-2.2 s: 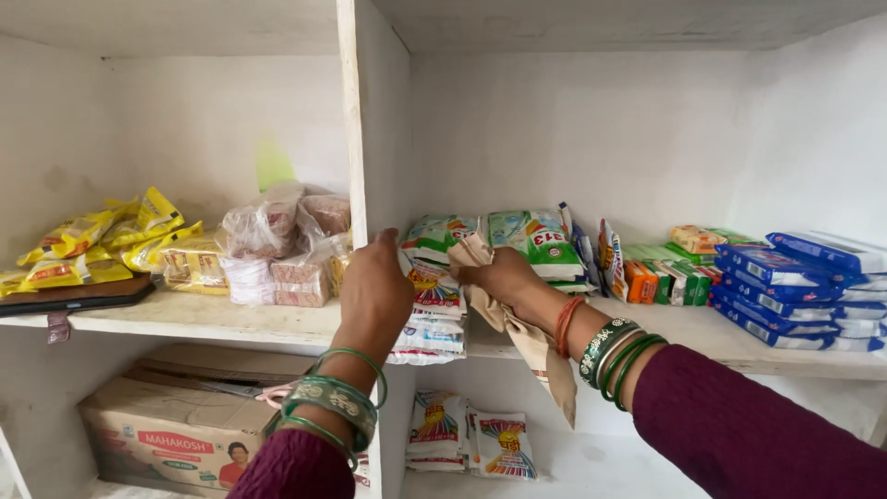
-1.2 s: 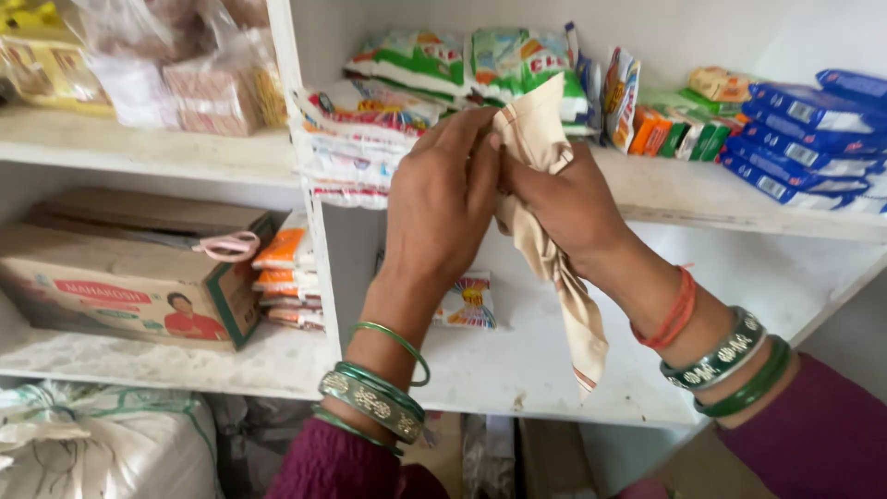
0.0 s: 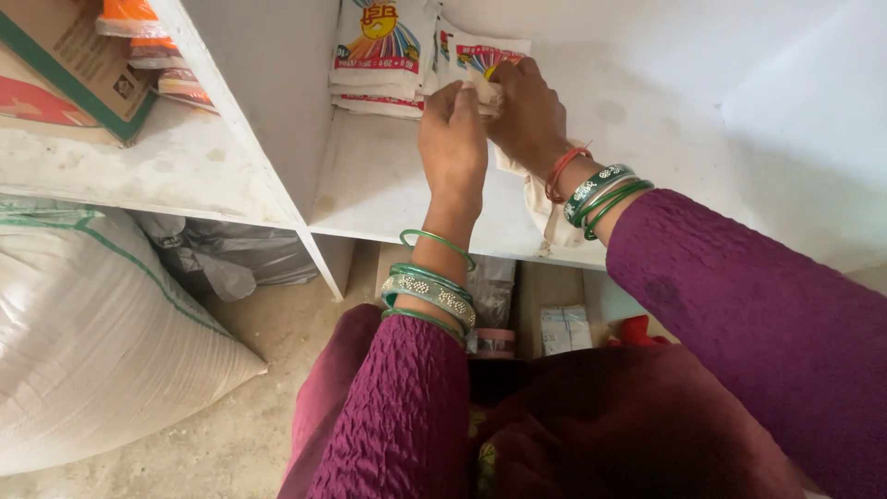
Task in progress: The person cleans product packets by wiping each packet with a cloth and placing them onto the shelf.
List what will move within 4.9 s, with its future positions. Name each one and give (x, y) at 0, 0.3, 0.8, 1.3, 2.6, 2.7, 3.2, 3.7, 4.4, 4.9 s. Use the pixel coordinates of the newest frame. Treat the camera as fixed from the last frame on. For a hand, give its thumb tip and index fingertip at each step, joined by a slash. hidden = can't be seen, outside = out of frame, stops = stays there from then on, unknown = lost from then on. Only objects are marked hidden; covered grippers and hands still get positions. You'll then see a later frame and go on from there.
beige wiping cloth: (534, 187) (541, 162) (618, 112) (574, 166) (616, 410) (613, 235) (498, 302) (749, 274) (536, 287) (563, 240)
white detergent packet with sun logo: (478, 64) (483, 59) (545, 144) hidden hidden hidden hidden hidden (560, 329) (514, 370)
left hand: (465, 88)/(462, 83) (447, 89)/(455, 85) (488, 99)/(533, 69) (522, 158)/(591, 131) (551, 225)/(640, 200) (574, 222)/(652, 193) (472, 198)/(563, 180) (471, 174)/(599, 148) (481, 191)/(539, 165) (451, 184)/(520, 145)
right hand: (479, 113)/(494, 81) (498, 94)/(509, 83) (588, 54)/(585, 42) (561, 107)/(546, 67) (580, 401)/(543, 317) (612, 252)/(578, 187) (493, 313)/(462, 250) (706, 149)/(649, 164) (504, 305)/(504, 253) (525, 259)/(523, 191)

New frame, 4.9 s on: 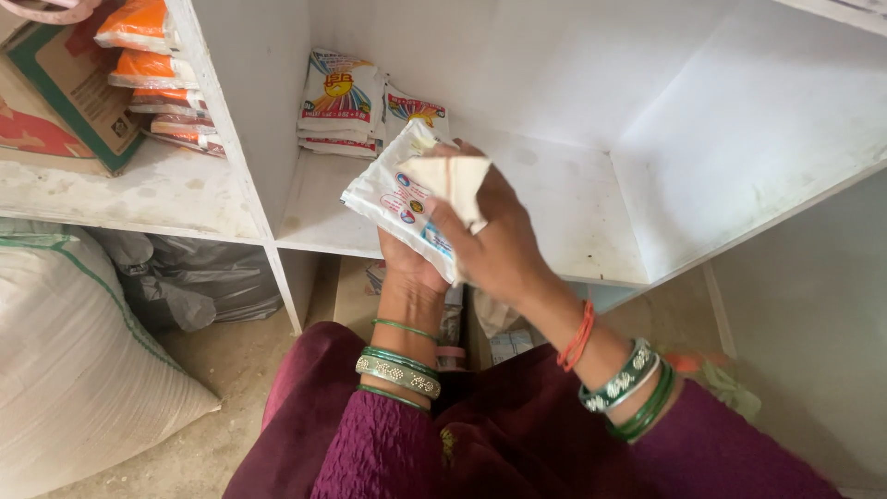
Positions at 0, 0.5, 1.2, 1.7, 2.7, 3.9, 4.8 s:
beige wiping cloth: (457, 191) (496, 195) (451, 144) (460, 241) (487, 177) outside outside
white detergent packet with sun logo: (409, 201) (441, 211) (445, 219) (441, 211) (437, 209) outside outside
left hand: (388, 176)/(436, 149) (414, 186)/(455, 163) (418, 191)/(461, 169) (406, 200)/(455, 182) (413, 184)/(456, 162) unknown
right hand: (434, 202)/(431, 162) (465, 149)/(460, 134) (438, 145)/(436, 137) (442, 237)/(422, 214) (458, 136)/(471, 144) outside outside

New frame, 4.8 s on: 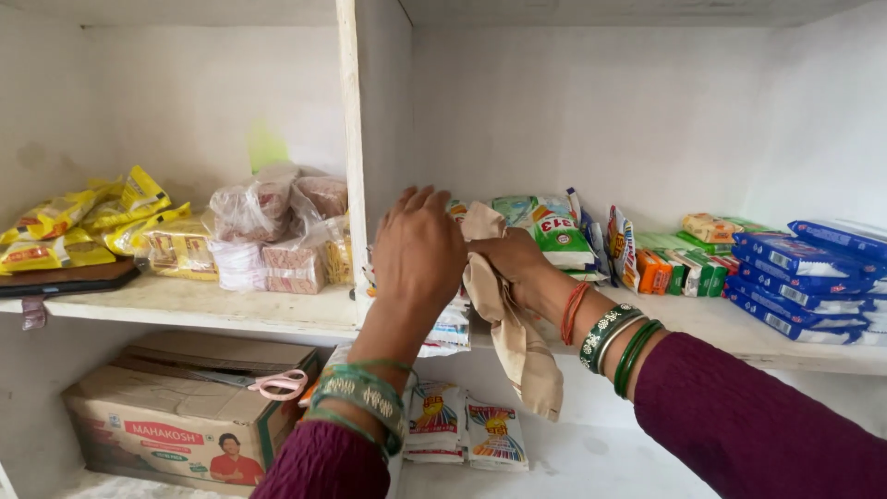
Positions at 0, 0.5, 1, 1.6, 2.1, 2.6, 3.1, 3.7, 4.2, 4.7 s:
beige wiping cloth: (510, 312) (508, 311) (554, 341) (548, 453) (511, 451) (499, 453) (514, 466) outside outside (520, 470)
white detergent packet with sun logo: (452, 222) (437, 268) (426, 283) hidden hidden hidden hidden hidden hidden hidden
white detergent packet with sun logo: (495, 435) (495, 435) (495, 435) (495, 435) (495, 435) (465, 413) (465, 435) (495, 474) (481, 493) outside
left hand: (448, 217)/(442, 193) (477, 251)/(450, 231) (525, 291)/(532, 272) (505, 412)/(507, 395) (477, 424)/(465, 414) (469, 423)/(462, 418) (466, 431)/(484, 427) (493, 464)/(527, 442) (490, 469)/(518, 451) (477, 458)/(508, 440)
right hand: (465, 243)/(468, 247) (488, 251)/(481, 256) (533, 276)/(518, 272) (511, 409)/(508, 408) (478, 423)/(488, 399) (472, 423)/(480, 416) (492, 440)/(490, 431) (493, 481)/(485, 460) outside/(477, 476) (509, 461)/(502, 438)

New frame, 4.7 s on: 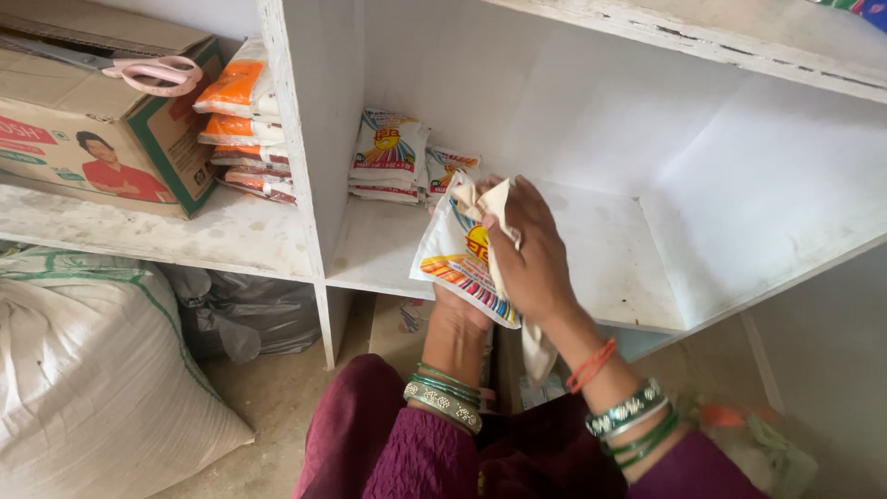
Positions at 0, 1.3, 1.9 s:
beige wiping cloth: (499, 229) (598, 203) (515, 200)
white detergent packet with sun logo: (468, 252) (529, 177) (477, 233)
left hand: (439, 213)/(484, 195) (439, 218)/(479, 197) (461, 209)/(502, 186)
right hand: (489, 216)/(481, 189) (555, 176)/(563, 165) (498, 189)/(493, 161)

